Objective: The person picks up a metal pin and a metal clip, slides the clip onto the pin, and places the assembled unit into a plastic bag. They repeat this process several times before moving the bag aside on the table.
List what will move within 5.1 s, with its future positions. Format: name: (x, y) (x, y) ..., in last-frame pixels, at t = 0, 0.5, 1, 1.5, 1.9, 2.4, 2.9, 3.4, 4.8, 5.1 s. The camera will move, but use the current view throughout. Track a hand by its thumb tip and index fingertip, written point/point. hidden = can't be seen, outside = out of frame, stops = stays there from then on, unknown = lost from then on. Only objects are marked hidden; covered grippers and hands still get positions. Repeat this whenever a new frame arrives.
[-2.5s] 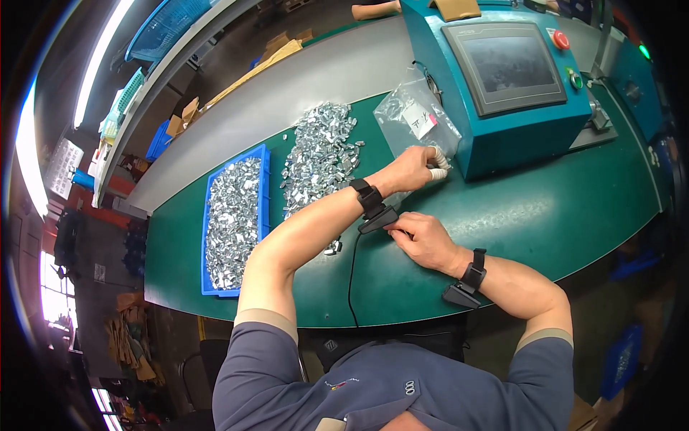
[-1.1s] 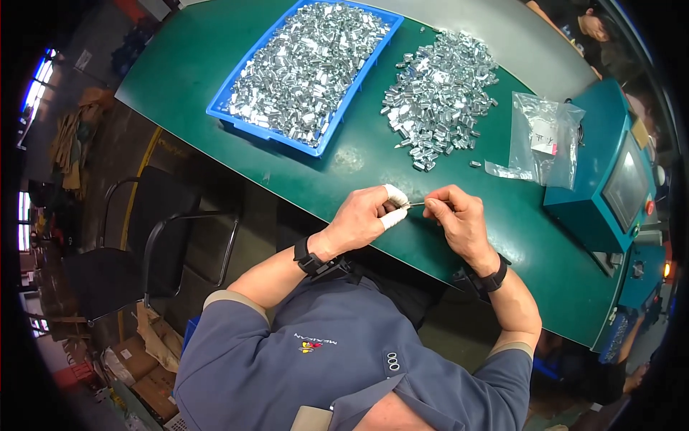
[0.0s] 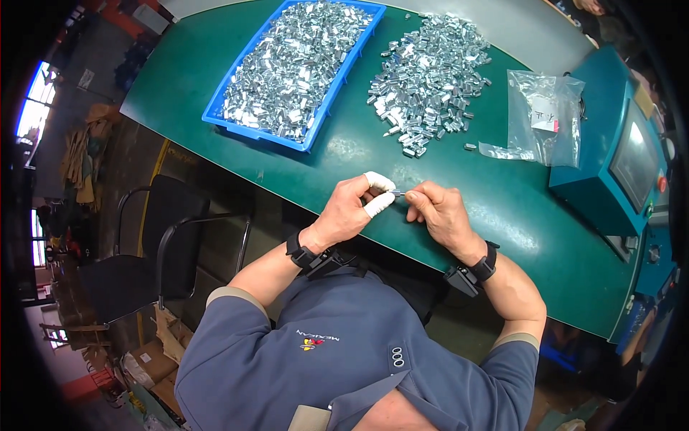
thin metal pin: (401, 194) (403, 194) (409, 193) (406, 195) (412, 183) (395, 195) (382, 213) (412, 167) (405, 171) (415, 155)
small metal clip: (392, 194) (392, 193) (395, 193) (396, 196) (369, 181) hidden hidden hidden hidden hidden
small metal clip: (470, 147) (470, 147) (470, 147) (470, 147) (470, 147) (470, 147) (431, 153) (388, 161) (385, 165) hidden
left hand: (390, 199)/(389, 190) (392, 200)/(392, 189) (393, 203)/(393, 191) (392, 201)/(391, 196) (364, 176)/(367, 190) (326, 71)/(323, 58) (461, 154)/(466, 147) (378, 149)/(377, 146) (383, 165)/(385, 157) (288, 70)/(284, 58)
right hand: (409, 192)/(409, 202) (413, 194)/(413, 197) (409, 199)/(410, 198) (415, 194)/(417, 199) (431, 184)/(430, 200) (415, 188)/(419, 199) (395, 208)/(403, 210) (429, 171)/(425, 178) (425, 177)/(418, 184) (433, 164)/(426, 172)

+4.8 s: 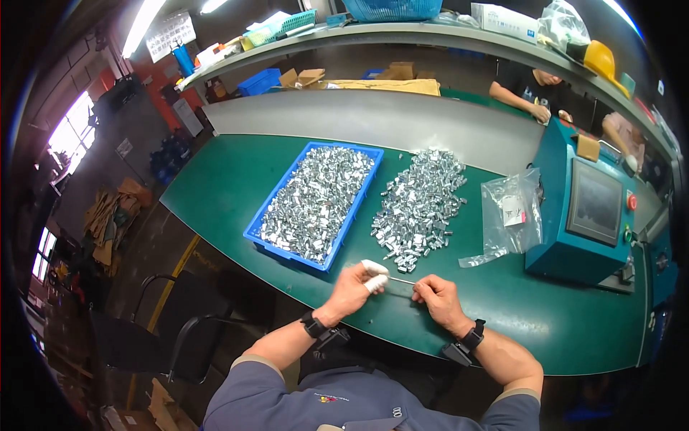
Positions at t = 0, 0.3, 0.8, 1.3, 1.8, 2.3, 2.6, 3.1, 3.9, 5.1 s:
thin metal pin: (402, 281) (408, 268) (407, 272) (406, 271) (406, 276) (409, 278) (412, 277) (411, 269) (407, 270) (413, 273)
small metal clip: hidden hidden hidden (391, 268) (396, 274) (403, 277) (407, 276) hidden hidden hidden
small metal clip: hidden hidden hidden hidden hidden hidden hidden hidden (375, 255) (409, 273)
left hand: (384, 278)/(385, 271) (313, 205)/(310, 195) (381, 234)/(382, 223) (386, 273)/(388, 265) (393, 279)/(399, 271) (403, 283)/(408, 274) (406, 280)/(408, 272) (329, 188)/(327, 178) (372, 261)/(381, 248) (406, 277)/(412, 269)
right hand: (417, 284)/(413, 290) (423, 273)/(418, 280) (420, 276)/(416, 282) (419, 275)/(416, 281) (418, 277)/(414, 279) (419, 274)/(415, 288) (417, 276)/(414, 290) (425, 269)/(419, 281) (420, 271)/(416, 280) (420, 272)/(414, 288)

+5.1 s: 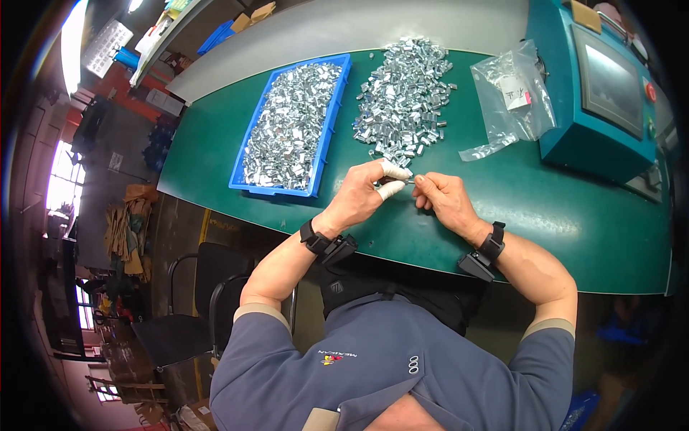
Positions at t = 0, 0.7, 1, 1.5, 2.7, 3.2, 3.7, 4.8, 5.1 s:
thin metal pin: (410, 181) (401, 180) (399, 182) (405, 192) hidden (399, 228) (406, 211) (408, 174) (408, 181)
small metal clip: hidden hidden (379, 183) (392, 194) hidden (395, 229) (399, 214) hidden hidden
left hand: (401, 186)/(406, 176) (366, 179)/(363, 169) (377, 190)/(377, 180) (392, 202)/(392, 193) (389, 237)/(392, 232) (394, 235)/(396, 226) (399, 219)/(396, 212) (380, 175)/(383, 167) (387, 180)/(390, 172)
right hand: (416, 178)/(415, 198) (418, 176)/(415, 188) (415, 180)/(414, 187) (416, 192)/(417, 201) (407, 236)/(421, 239) (406, 229)/(409, 226) (410, 203)/(421, 213) (424, 175)/(424, 181) (422, 180)/(420, 186)

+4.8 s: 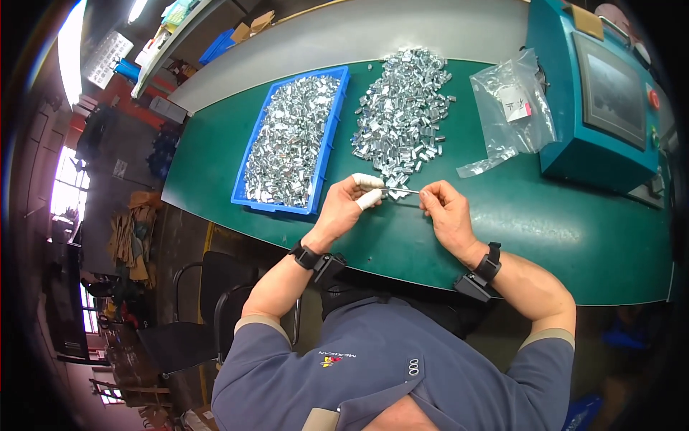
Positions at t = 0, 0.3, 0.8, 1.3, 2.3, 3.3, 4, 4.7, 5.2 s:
thin metal pin: (406, 191) (406, 197) (410, 200) (407, 194) (400, 197) (405, 207) (406, 194) (400, 197) (407, 202)
small metal clip: (384, 190) (392, 195) (403, 198) hidden hidden hidden hidden hidden hidden
small metal clip: hidden hidden hidden hidden (361, 187) (397, 206) hidden hidden hidden
small metal clip: hidden hidden hidden hidden hidden hidden hidden (384, 182) (396, 200)
left hand: (378, 191)/(380, 184) (385, 197)/(388, 188) (399, 202)/(401, 193) (285, 126)/(282, 119) (361, 194)/(361, 184) (396, 208)/(397, 200) (302, 131)/(295, 120) (380, 185)/(385, 178) (393, 202)/(393, 195)
right hand: (422, 192)/(421, 197) (419, 197)/(418, 203) (416, 196)/(418, 216) (422, 190)/(420, 207) (415, 196)/(417, 210) (411, 205)/(414, 215) (420, 192)/(418, 204) (415, 197)/(415, 203) (416, 196)/(417, 211)

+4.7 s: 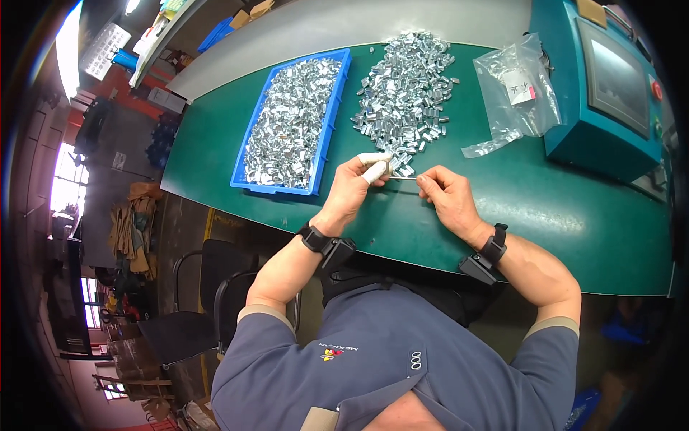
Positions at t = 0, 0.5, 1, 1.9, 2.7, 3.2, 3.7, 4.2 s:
thin metal pin: (404, 179) (411, 183) (412, 176) (401, 185) (407, 186) (406, 194) (405, 197) (410, 200)
small metal clip: (388, 164) (400, 182) (387, 173) hidden hidden hidden hidden hidden
small metal clip: hidden hidden hidden (377, 177) (388, 185) (384, 184) (386, 183) (380, 193)
left hand: (384, 166)/(389, 160) (397, 183)/(397, 176) (380, 171)/(380, 165) (377, 183)/(378, 174) (386, 189)/(387, 181) (391, 195)/(393, 188) (397, 200)/(400, 191) (398, 200)/(400, 193)
right hand: (420, 178)/(419, 185) (421, 177)/(421, 193) (426, 172)/(423, 189) (416, 181)/(416, 193) (419, 183)/(419, 192) (416, 189)/(420, 204) (411, 195)/(417, 202) (414, 195)/(422, 211)

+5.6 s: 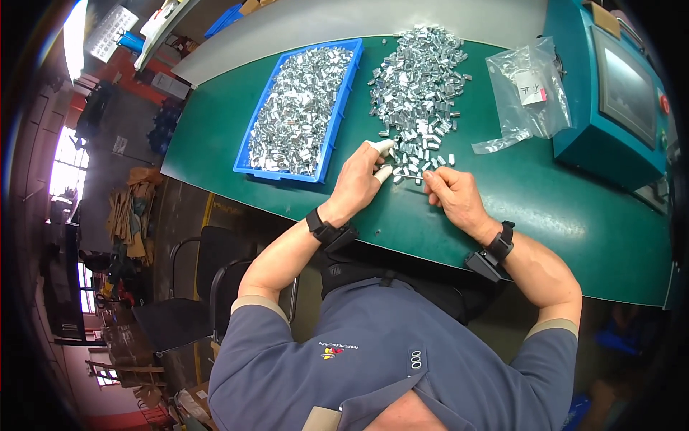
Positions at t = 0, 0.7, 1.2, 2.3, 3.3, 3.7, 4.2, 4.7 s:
thin metal pin: (413, 178) (407, 182) (413, 187) (406, 179) (413, 183) (412, 185) (411, 182) (402, 207)
small metal clip: hidden hidden hidden (389, 179) (401, 182) (407, 185) (390, 182) hidden
left hand: (389, 170)/(391, 148) (392, 186)/(392, 176) (399, 190)/(399, 182) (388, 185)/(390, 176) (400, 189)/(399, 181) (403, 190)/(402, 182) (384, 186)/(382, 178) (352, 157)/(353, 138)
right hand: (424, 174)/(427, 193) (422, 183)/(424, 192) (420, 181)/(424, 199) (423, 179)/(424, 187) (423, 178)/(424, 196) (420, 179)/(421, 193) (426, 178)/(430, 201) (414, 197)/(425, 214)

